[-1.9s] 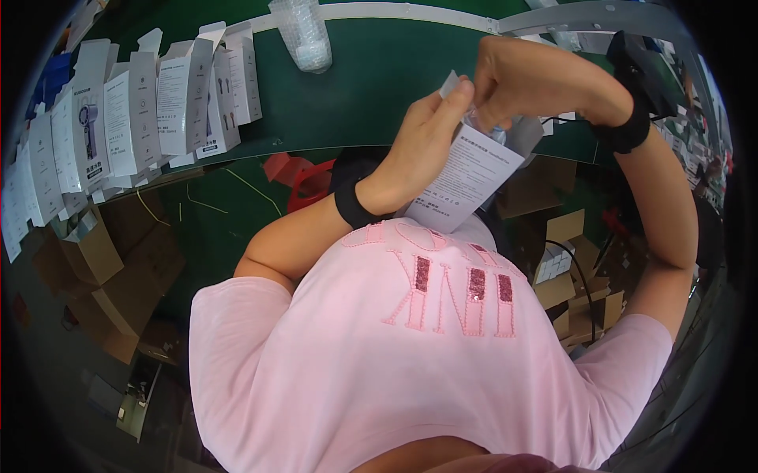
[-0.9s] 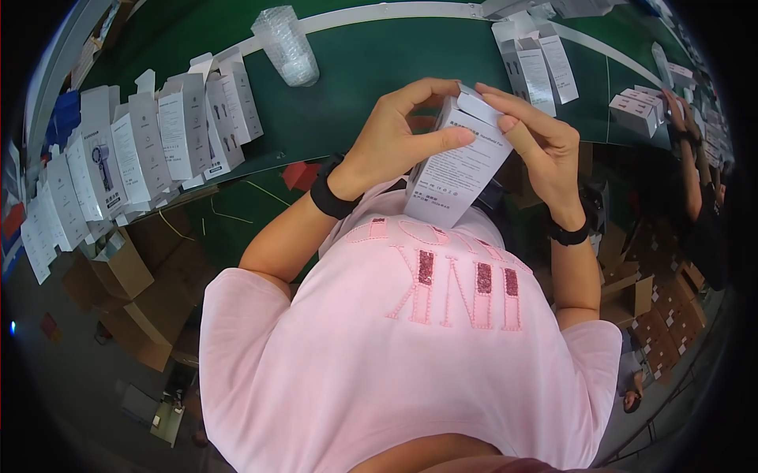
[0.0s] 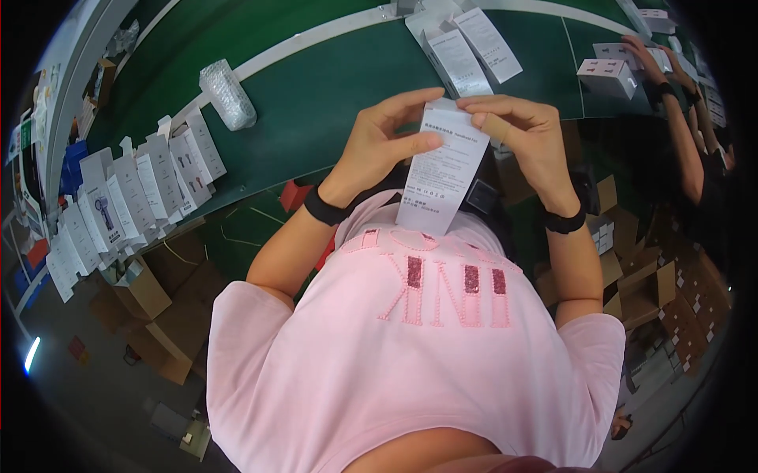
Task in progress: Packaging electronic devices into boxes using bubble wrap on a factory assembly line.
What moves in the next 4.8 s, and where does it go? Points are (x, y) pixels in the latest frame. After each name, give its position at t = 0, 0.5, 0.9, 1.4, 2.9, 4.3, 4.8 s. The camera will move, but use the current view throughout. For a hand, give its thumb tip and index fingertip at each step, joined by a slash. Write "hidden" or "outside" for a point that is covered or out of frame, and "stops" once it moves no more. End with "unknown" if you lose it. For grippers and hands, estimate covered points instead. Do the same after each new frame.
white product box: (443, 166) (482, 134) (552, 64) (557, 58) stops
bubble-wrapped blue device: hidden outside outside outside (201, 88) hidden hidden
white product box: hidden outside outside outside outside (363, 80) (386, 132)
left hand: (438, 143)/(439, 95) (444, 95)/(421, 53) outside (326, 36)/(308, 12) (250, 102)/(247, 81) (323, 17)/(347, 24) (329, 78)/(364, 93)
right hand: (481, 120)/(468, 111) (510, 121)/(515, 83) (571, 51)/(580, 49) (451, 33)/outside (329, 48)/(304, 4) (418, 109)/(411, 83) (324, 34)/outside

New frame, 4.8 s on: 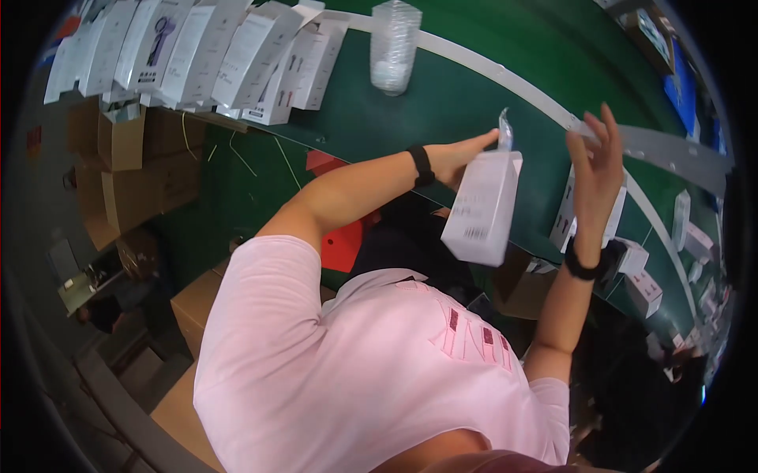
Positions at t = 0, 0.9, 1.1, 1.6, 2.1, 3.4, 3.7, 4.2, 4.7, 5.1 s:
bubble-wrapped blue device: (394, 47) (429, 52) (450, 60) (456, 86) (543, 234) (499, 184) (422, 145) (431, 116) (452, 139) (474, 167)
white product box: (483, 203) (454, 159) (454, 159) (454, 159) (454, 159) (449, 235) (403, 189) (394, 156) (428, 220) (431, 215)
small shiny accessory packet: hidden hidden (483, 89) (483, 89) (483, 89) (483, 89) (474, 82) (485, 53) hidden hidden
left hand: (497, 130)/(508, 169) (434, 89)/(399, 64) (433, 92)/(415, 57) (407, 129)/(404, 131) (484, 280)/(512, 213) (478, 153)/(496, 182) (374, 133)/(403, 137) (394, 82)/(416, 106) (471, 115)/(487, 175) (433, 198)/(457, 96)
right hand: (568, 130)/(596, 104) (441, 50)/(460, 18) (471, 23)/(497, 16) (506, 128)/(492, 50) (623, 254)/(599, 170) (511, 188)/(511, 169) (494, 68)/(489, 76) (509, 9)/outside (501, 218)/(481, 207) (649, 157)/(648, 105)

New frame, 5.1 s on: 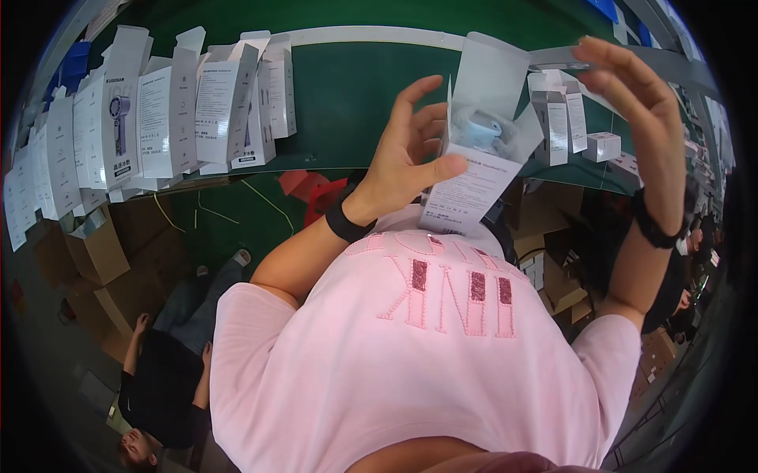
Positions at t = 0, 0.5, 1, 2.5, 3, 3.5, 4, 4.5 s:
white product box: (471, 177) (483, 169) (537, 176) (614, 144) stops
bubble-wrapped blue device: hidden hidden hidden (625, 123) (617, 150) hidden hidden hidden
white product box: hidden hidden (627, 68) (627, 68) (627, 68) (627, 68) (601, 56) (618, 141)
left hand: (467, 165)/(439, 79) (480, 164)/(480, 119) (522, 160)/(529, 131) (629, 134)/(623, 110) (624, 149)/(620, 129) outside outside (537, 139)/(509, 125)
right hand: (598, 81)/(583, 41) (519, 147)/(503, 120) (541, 186)/(543, 148) (641, 124)/(645, 110) (654, 129)/(658, 112) (622, 97)/(631, 84) (590, 64)/(593, 65) (612, 128)/(615, 118)

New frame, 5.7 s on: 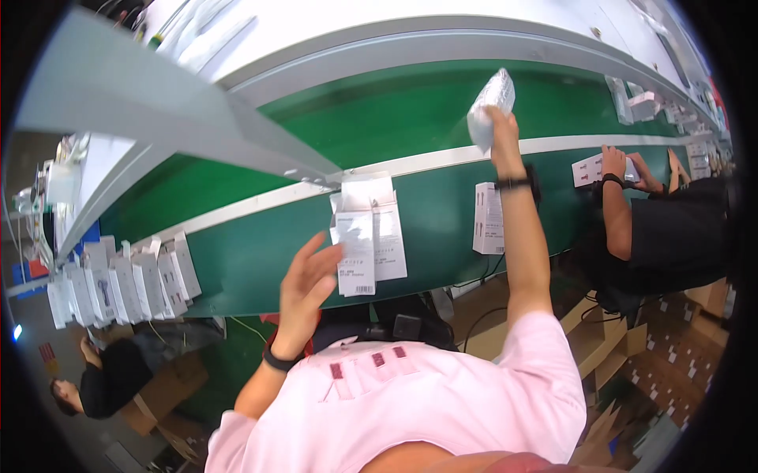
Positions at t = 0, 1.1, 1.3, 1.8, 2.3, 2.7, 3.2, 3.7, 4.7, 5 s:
white product box: (356, 246) hidden hidden (367, 242) (316, 302) (303, 272) (282, 290) (272, 332) (267, 333) (275, 326)
bubble-wrapped blue device: (491, 106) (226, 329) (223, 326) (438, 304) (440, 312) (407, 301) (369, 234) (193, 312) (236, 320) (240, 313)
left hand: (331, 277)/(322, 235) (287, 365)/(264, 292) (252, 356)/(254, 286) (346, 208)/(329, 209) (278, 258)/(301, 266) (287, 250)/(312, 246) (262, 247)/(288, 249) (232, 296)/(255, 290) (232, 303)/(257, 298) (241, 300)/(263, 303)
right hand: (487, 105)/(491, 103) (264, 339)/(228, 329) (293, 315)/(292, 283) (471, 261)/(468, 247) (457, 270)/(450, 247) (423, 243)/(419, 237) (408, 161)/(393, 117) (199, 256)/(203, 247) (259, 326)/(252, 302) (261, 313)/(255, 290)

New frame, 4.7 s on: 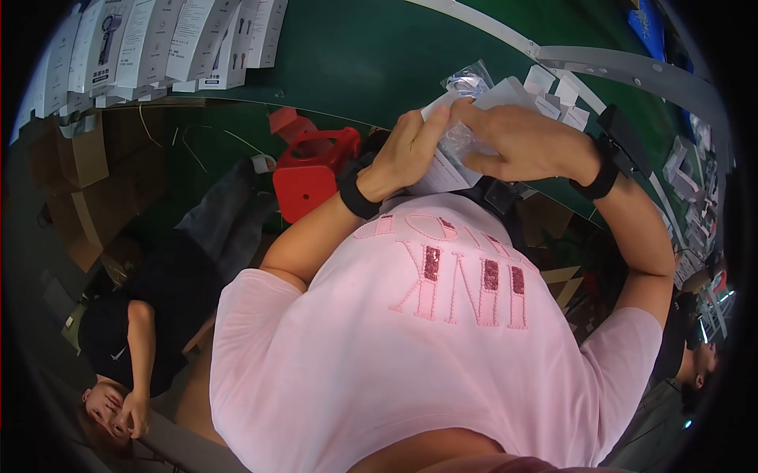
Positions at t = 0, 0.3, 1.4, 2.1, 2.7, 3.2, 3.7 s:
white product box: (444, 168) (458, 161) (394, 111) (501, 207) (523, 212) (518, 208) (555, 208)
bubble-wrapped blue device: (462, 140) (467, 132) (407, 50) hidden hidden hidden hidden
small shiny accessory packet: (468, 80) (468, 80) (526, 12) hidden hidden hidden hidden
left hand: (441, 108)/(455, 118) (452, 110)/(453, 127) (350, 45)/(376, 42) (510, 160)/(526, 116) (535, 190)/(554, 157) (528, 193)/(550, 132) (524, 191)/(552, 144)
right hand: (475, 160)/(467, 122) (478, 143)/(472, 109) (540, 19)/(539, 23) (555, 207)/(519, 190) (595, 220)/(581, 144) (569, 204)/(567, 170) (517, 219)/(556, 174)

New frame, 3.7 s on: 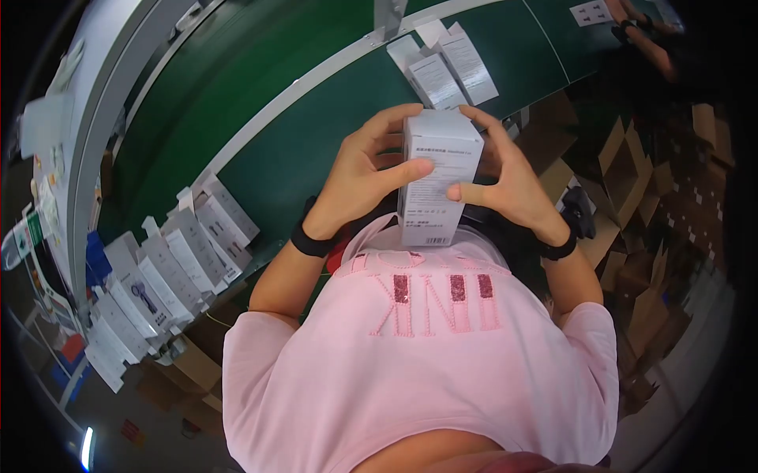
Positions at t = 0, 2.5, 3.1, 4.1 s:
white product box: (436, 177) (596, 5) (596, 5) hidden
bubble-wrapped blue device: hidden (355, 116) (430, 163) (344, 107)
left hand: (433, 173)/(424, 107) (374, 138)/(346, 116) (427, 225)/(434, 180) (449, 127)/(386, 82)

